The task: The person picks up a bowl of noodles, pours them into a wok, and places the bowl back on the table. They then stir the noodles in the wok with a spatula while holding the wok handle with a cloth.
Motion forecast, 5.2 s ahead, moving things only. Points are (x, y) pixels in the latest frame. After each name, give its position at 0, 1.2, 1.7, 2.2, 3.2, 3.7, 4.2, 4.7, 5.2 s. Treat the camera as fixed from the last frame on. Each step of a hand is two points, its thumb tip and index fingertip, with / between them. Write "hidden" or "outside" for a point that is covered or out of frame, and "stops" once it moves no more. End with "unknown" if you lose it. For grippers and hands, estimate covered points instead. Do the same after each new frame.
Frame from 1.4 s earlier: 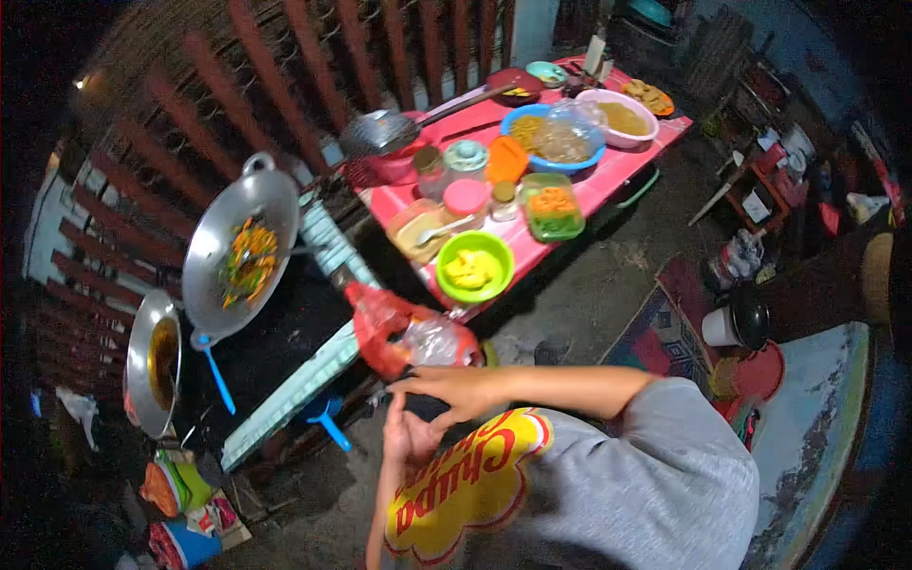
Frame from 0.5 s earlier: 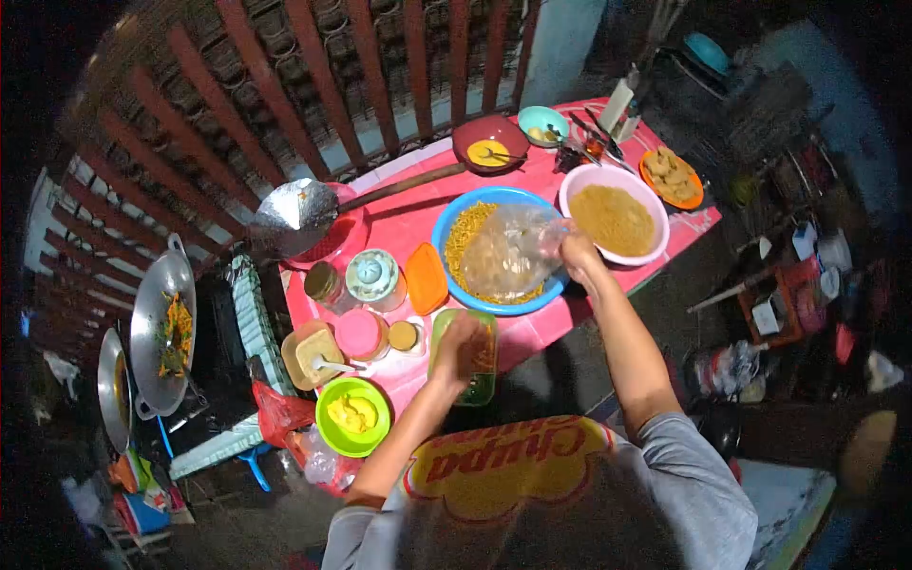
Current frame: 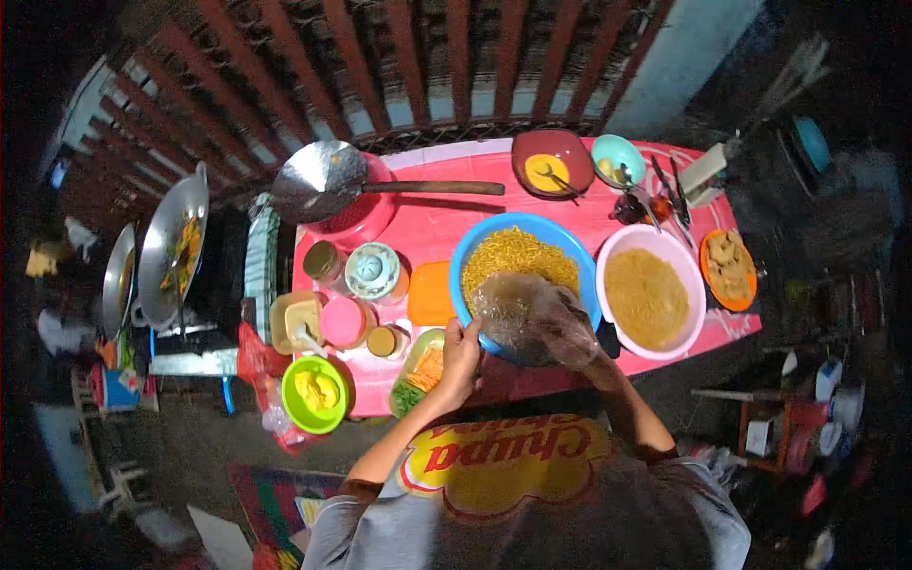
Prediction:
blue plastic bowl: (524, 289) (246, 476) (161, 487) (156, 438) (117, 390) (116, 379) (183, 411) (308, 440) (514, 343)
clear plastic bag: (530, 316) (300, 407) (231, 335) (180, 303) (268, 199) (211, 175) (212, 290) (539, 295) (539, 295)
pile of yellow noodles: (522, 274) (274, 435) (188, 451) (156, 373) (197, 293) stops
left hand: (474, 320)/(473, 320) (215, 505)/(201, 490) (152, 507)/(147, 498) (143, 450)/(137, 445) (120, 413)/(108, 408) (115, 403)/(104, 397) (158, 436)/(153, 421) (247, 462)/(247, 447) (455, 365)/(463, 354)
right hand: (537, 332)/(535, 315) (258, 484)/(233, 465) (159, 397)/(157, 376) (141, 410)/(134, 374) (180, 311)/(175, 296) (136, 352)/(118, 342) (198, 453)/(185, 446) (360, 495)/(371, 478) (575, 359)/(591, 352)

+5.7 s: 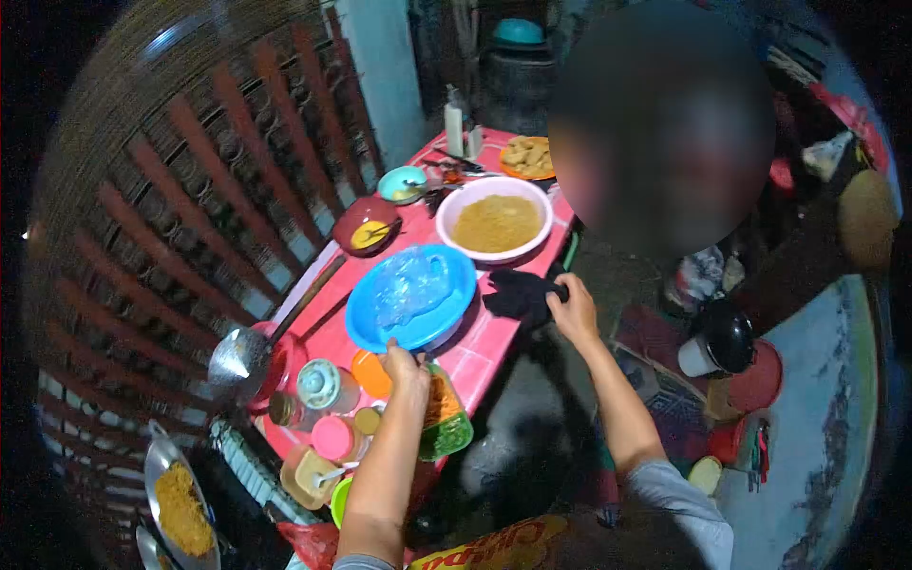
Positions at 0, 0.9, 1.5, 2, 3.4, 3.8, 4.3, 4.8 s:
black cloth: (522, 298) (382, 561) outside outside (229, 568) stops
pile of yellow noodles: (182, 509) (182, 509) (182, 509) (182, 509) (165, 537) (170, 531) (180, 521) (180, 520)
long metal spatula: (218, 535) (218, 535) (218, 535) (147, 517) (131, 548) (130, 555) (148, 539) (136, 529)
left hand: (389, 337)/(393, 331) outside outside outside outside outside outside outside
right hand: (550, 293)/(559, 281) outside outside (140, 507)/(140, 499) (115, 536)/(115, 534) (127, 556)/(130, 554) (131, 524)/(147, 534) (121, 516)/(137, 522)

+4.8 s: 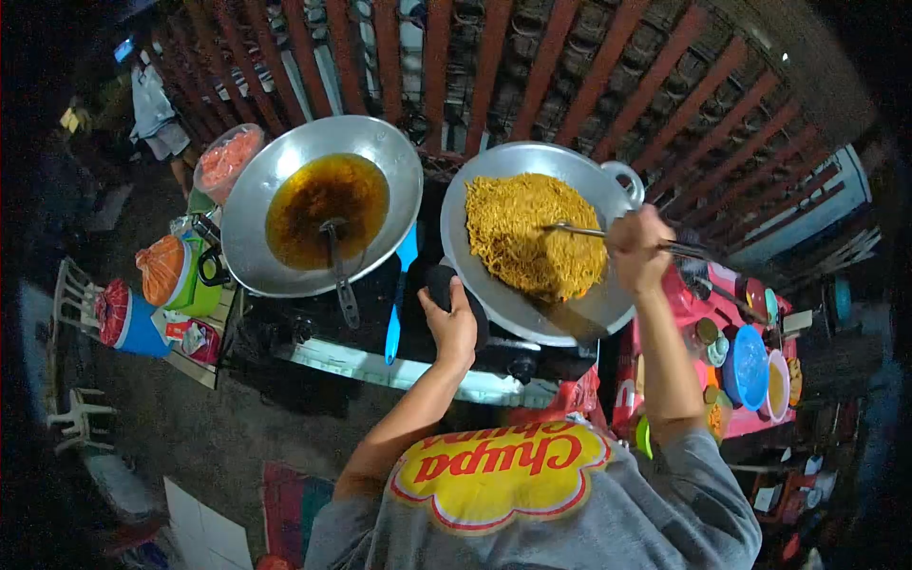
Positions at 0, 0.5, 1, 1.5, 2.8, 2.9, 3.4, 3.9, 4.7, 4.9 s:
black cloth: (450, 296) (446, 290) (447, 290) (443, 287) (439, 282) (439, 282) (438, 277) (434, 278) (432, 269) (433, 270)
long metal spatula: (624, 238) (641, 202) (583, 205) (601, 244) (644, 238) (674, 240) (653, 242) (624, 266) (613, 229) (607, 238)
left hand: (450, 279)/(433, 284) (454, 275)/(432, 282) (456, 275)/(439, 281) (450, 272)/(434, 280) (451, 266)/(418, 269) (451, 264)/(424, 267) (448, 265)/(425, 269) (447, 262)/(420, 268) (444, 260)/(408, 265) (445, 261)/(416, 264)
right hand: (647, 209)/(641, 242) (661, 172)/(649, 204) (617, 161)/(610, 198) (627, 208)/(622, 239) (672, 198)/(667, 231) (702, 203)/(693, 238) (681, 204)/(674, 239) (661, 216)/(652, 252) (656, 183)/(648, 220) (646, 192)/(635, 229)

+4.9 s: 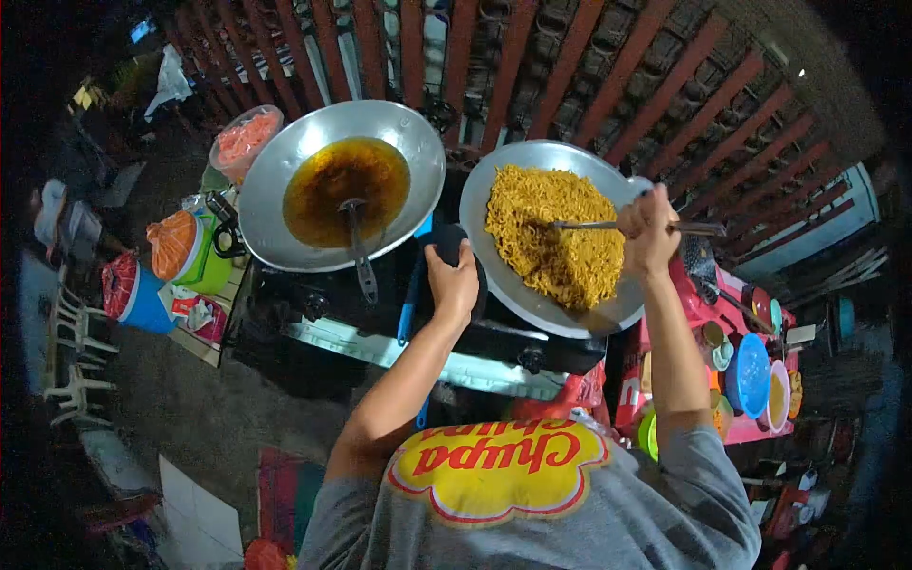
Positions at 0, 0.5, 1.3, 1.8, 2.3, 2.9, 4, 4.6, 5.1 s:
long metal spatula: (627, 227) (621, 196) (638, 211) (662, 180) (680, 207) (652, 224) (670, 250) (652, 293) (680, 256)
right hand: (665, 186)/(653, 221) (654, 157)/(643, 190) (650, 183)/(643, 211) (680, 147)/(678, 181) (704, 175)/(698, 209) (675, 188)/(665, 218) (710, 211)/(696, 246) (684, 260)/(662, 292) (710, 221)/(694, 252)

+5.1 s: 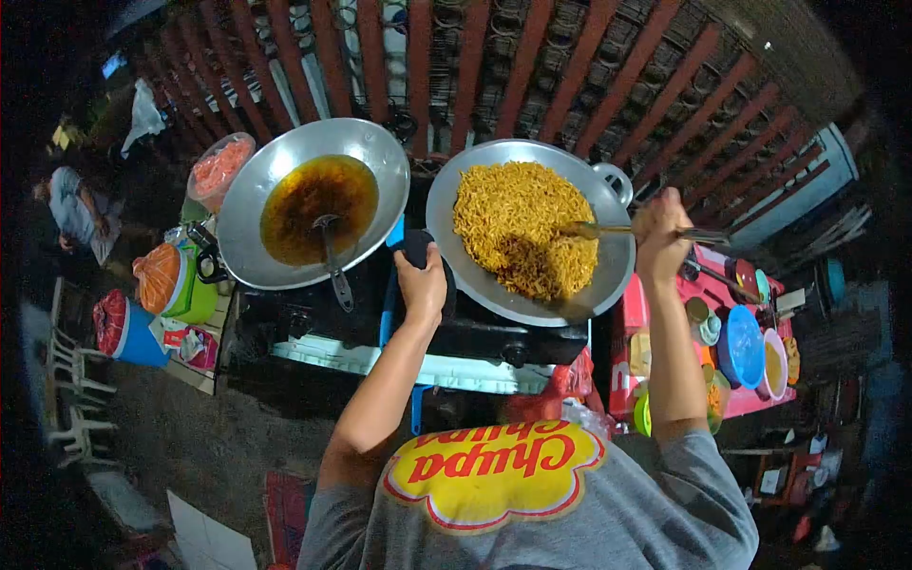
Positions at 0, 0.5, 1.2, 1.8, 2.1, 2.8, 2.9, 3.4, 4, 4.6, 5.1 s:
long metal spatula: (641, 231) (578, 233) (601, 184) (580, 177) (599, 189) (596, 186) (582, 219) (613, 237) (623, 245) (666, 205) (623, 230)
right hand: (668, 192)/(656, 226) (571, 225)/(582, 232) (625, 201)/(609, 191) (582, 182)/(584, 181) (620, 191)/(614, 189) (615, 200)/(585, 187) (603, 220)/(574, 208) (632, 235)/(621, 232) (594, 235)/(593, 229) (664, 206)/(663, 200) (596, 225)/(599, 220)

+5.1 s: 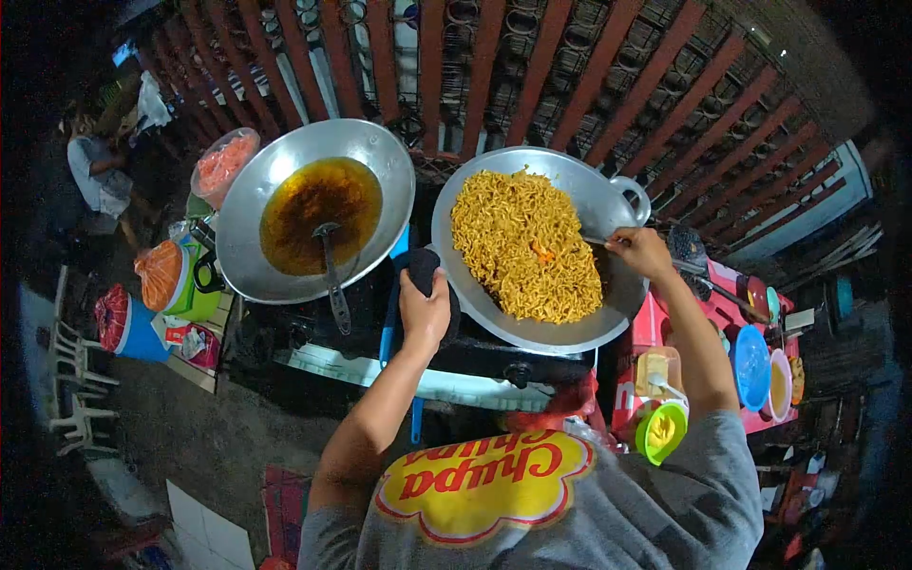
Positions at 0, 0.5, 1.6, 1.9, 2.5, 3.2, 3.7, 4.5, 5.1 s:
black cloth: (422, 274) (423, 274) (421, 271) (423, 272) (430, 287) (430, 281) (435, 289) (432, 281) (429, 280)
long metal spatula: (638, 252) (681, 222) (625, 221) (651, 225) (637, 259) (666, 225) (630, 234) (620, 190) (642, 245)
left hand: (440, 269)/(403, 270) (440, 269)/(411, 265) (437, 269)/(407, 267) (440, 260)/(430, 259) (442, 276)/(427, 275) (438, 271)/(427, 270) (442, 279)/(427, 279) (437, 273)/(428, 270) (437, 272)/(430, 269)
right hand: (610, 246)/(613, 240) (675, 221)/(681, 217) (611, 221)/(617, 217) (633, 225)/(637, 220) (615, 253)/(622, 247) (649, 228)/(651, 221) (627, 240)/(618, 231) (596, 204)/(588, 195) (630, 253)/(626, 247)

